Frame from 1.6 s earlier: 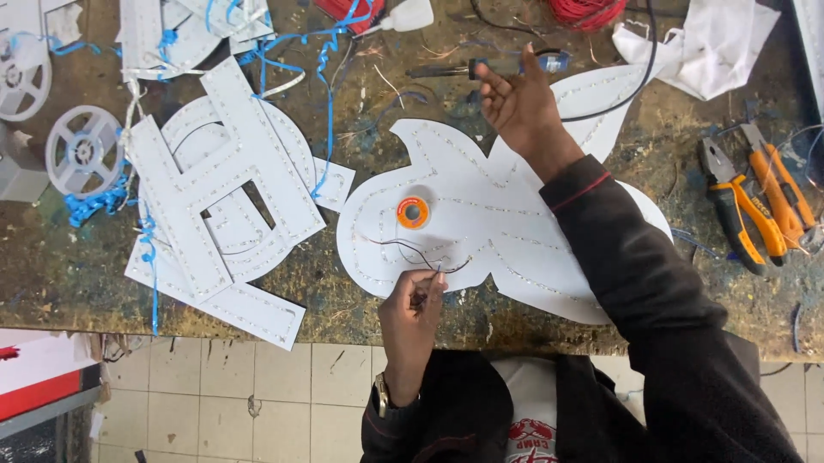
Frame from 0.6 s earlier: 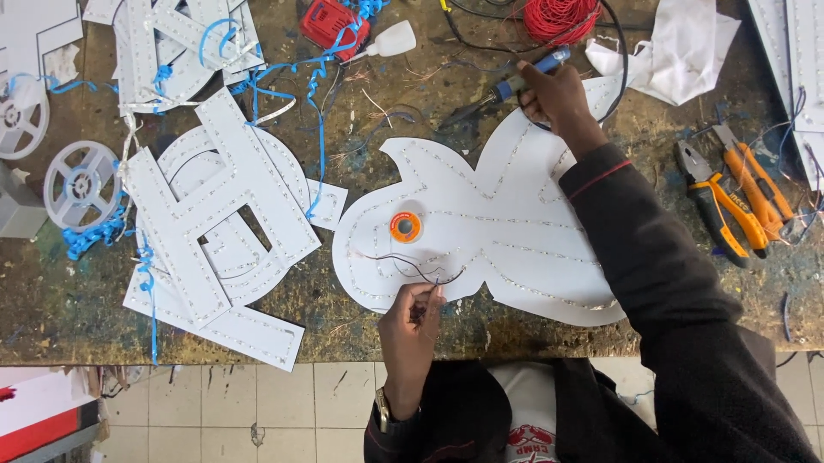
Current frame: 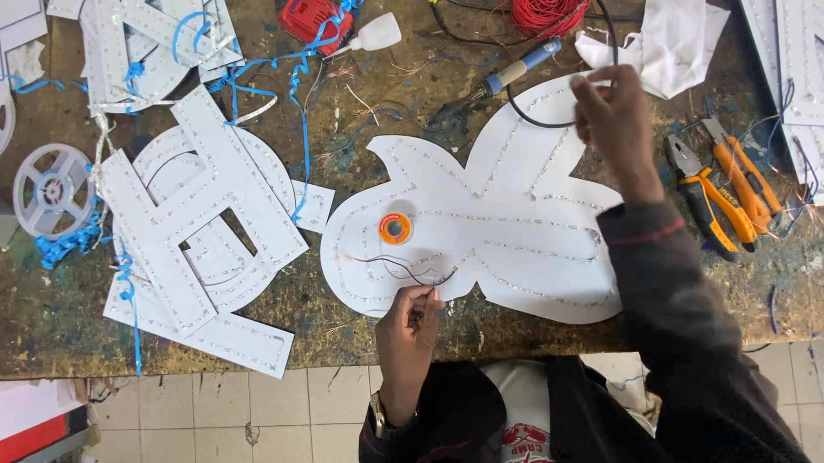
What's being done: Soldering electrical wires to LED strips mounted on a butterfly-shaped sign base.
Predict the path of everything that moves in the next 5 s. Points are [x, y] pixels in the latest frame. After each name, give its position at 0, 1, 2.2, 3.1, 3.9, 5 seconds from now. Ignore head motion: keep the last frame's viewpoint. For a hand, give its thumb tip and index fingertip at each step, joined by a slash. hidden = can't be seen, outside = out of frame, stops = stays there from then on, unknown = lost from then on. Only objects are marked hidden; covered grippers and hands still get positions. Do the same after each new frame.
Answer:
orange and black pliers: [706, 195] [647, 214] [477, 285] [469, 287] [471, 286] [487, 280]
left hand: [437, 299]/[435, 293] [453, 281]/[453, 285] [447, 280]/[447, 275] [445, 279]/[445, 275] [445, 278]/[448, 276] [461, 277]/[460, 282]
right hand: [576, 79]/[587, 80] [652, 260]/[661, 259] [474, 314]/[467, 313] [471, 315]/[471, 323] [474, 313]/[466, 313] [499, 312]/[490, 259]

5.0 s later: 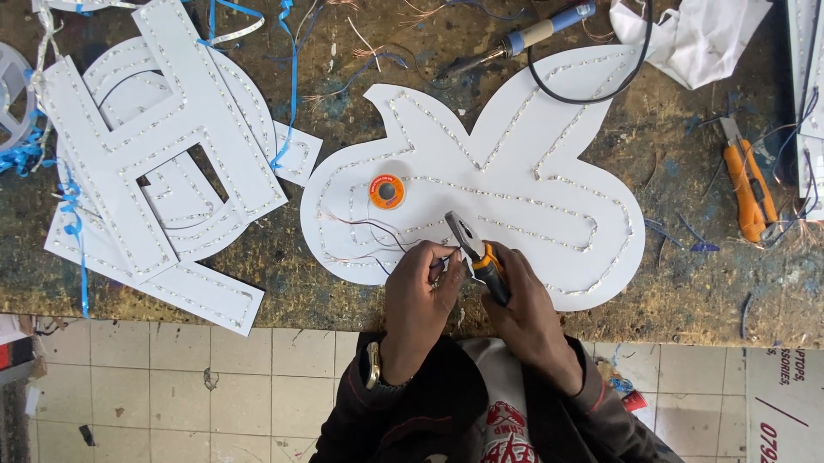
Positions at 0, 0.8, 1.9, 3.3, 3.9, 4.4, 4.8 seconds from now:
blue-handled soldering iron: [519, 41] [519, 41] [519, 41] [518, 42] [524, 153] [511, 170] [511, 171]
orange and black pliers: [480, 260] [484, 263] [543, 230] [701, 182] stops
left hand: [456, 254]/[454, 259] [451, 252]/[454, 259] [461, 261]/[468, 273] [416, 274]/[419, 254] [438, 258]/[434, 248] stops
right hand: [488, 294]/[486, 238] [489, 314]/[471, 280] [523, 271]/[530, 218] [535, 12]/[543, 53] [534, 121]/[529, 145] [518, 146]/[507, 162] [518, 144]/[514, 167]

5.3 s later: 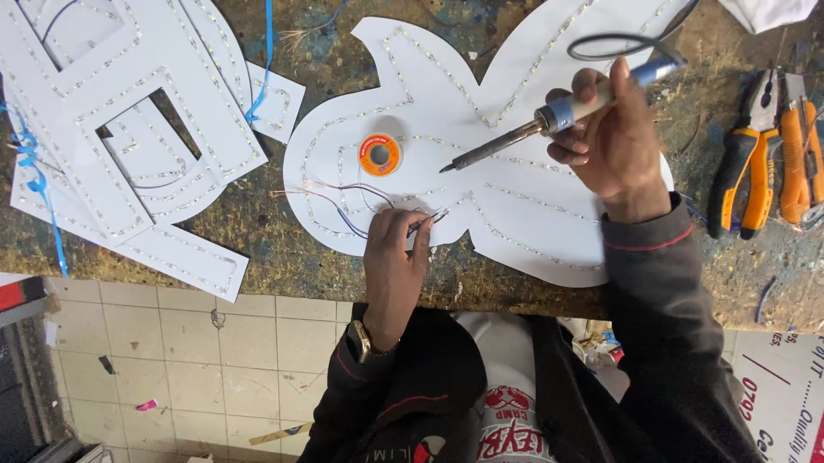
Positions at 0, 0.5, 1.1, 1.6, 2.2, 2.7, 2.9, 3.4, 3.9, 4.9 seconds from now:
blue-handled soldering iron: [556, 116] [544, 137] [543, 139] [543, 140] [545, 139] [544, 139] [545, 139] [550, 136] [566, 127] [612, 113]
pair of thin blue and brown wires: [375, 202] [374, 200] [374, 199] [376, 199] [377, 200] [375, 200] [376, 199] [378, 199] [379, 201] [405, 228]
left hand: [430, 226]/[425, 220] [432, 227]/[432, 218] [434, 225]/[430, 215] [437, 225]/[430, 219] [440, 224]/[432, 221] [439, 223]/[431, 221] [439, 223]/[433, 220] [440, 223]/[434, 217] [427, 226]/[419, 221] [401, 180]/[368, 115]
right hand: [619, 69]/[586, 107] [533, 115]/[550, 134] [527, 116]/[538, 139] [528, 117]/[541, 139] [528, 116]/[544, 139] [527, 117]/[539, 140] [527, 117]/[538, 140] [535, 112]/[543, 135] [560, 100]/[562, 118] [623, 75]/[613, 87]

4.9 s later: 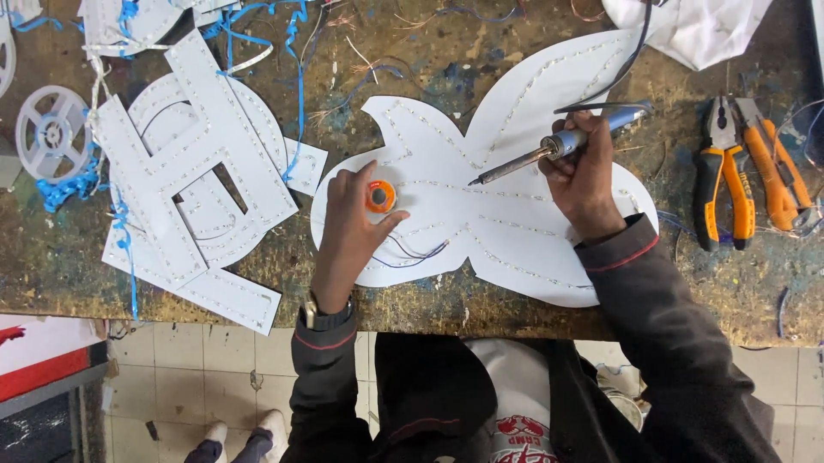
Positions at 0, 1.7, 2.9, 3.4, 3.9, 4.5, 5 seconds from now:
blue-handled soldering iron: [561, 144] [627, 77] [571, 93] [561, 107] stops
orange spool of solder wire: [379, 195] [352, 144] [372, 149] stops
left hand: [402, 215]/[373, 166] [411, 190]/[411, 185] [450, 165]/[451, 153] [462, 169]/[453, 171] stops
right hand: [575, 117]/[571, 128] [636, 31]/[638, 56] [585, 65]/[575, 86] [569, 79]/[567, 102] stops

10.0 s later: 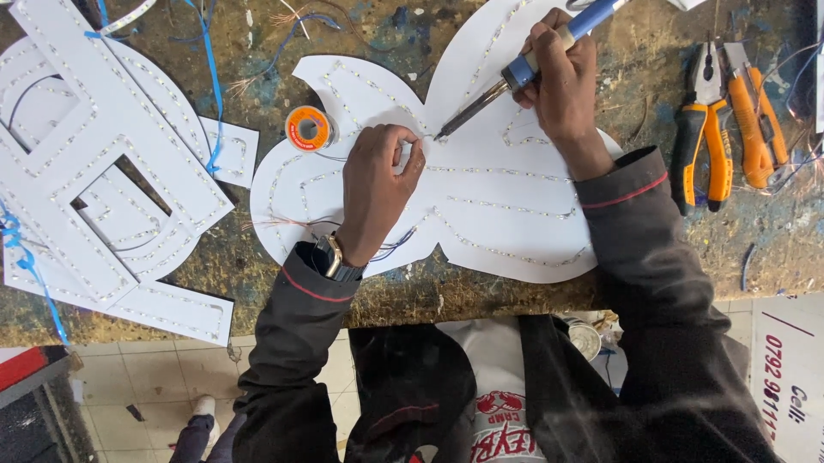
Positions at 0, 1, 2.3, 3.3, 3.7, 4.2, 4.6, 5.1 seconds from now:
blue-handled soldering iron: [528, 66] [533, 62] [514, 81] stops
left hand: [419, 147]/[411, 149] [419, 146]/[411, 149] [414, 168]/[409, 167] stops
right hand: [541, 35]/[530, 49] [544, 27]/[535, 51] [519, 48]/[511, 71] [520, 54]/[507, 71] stops

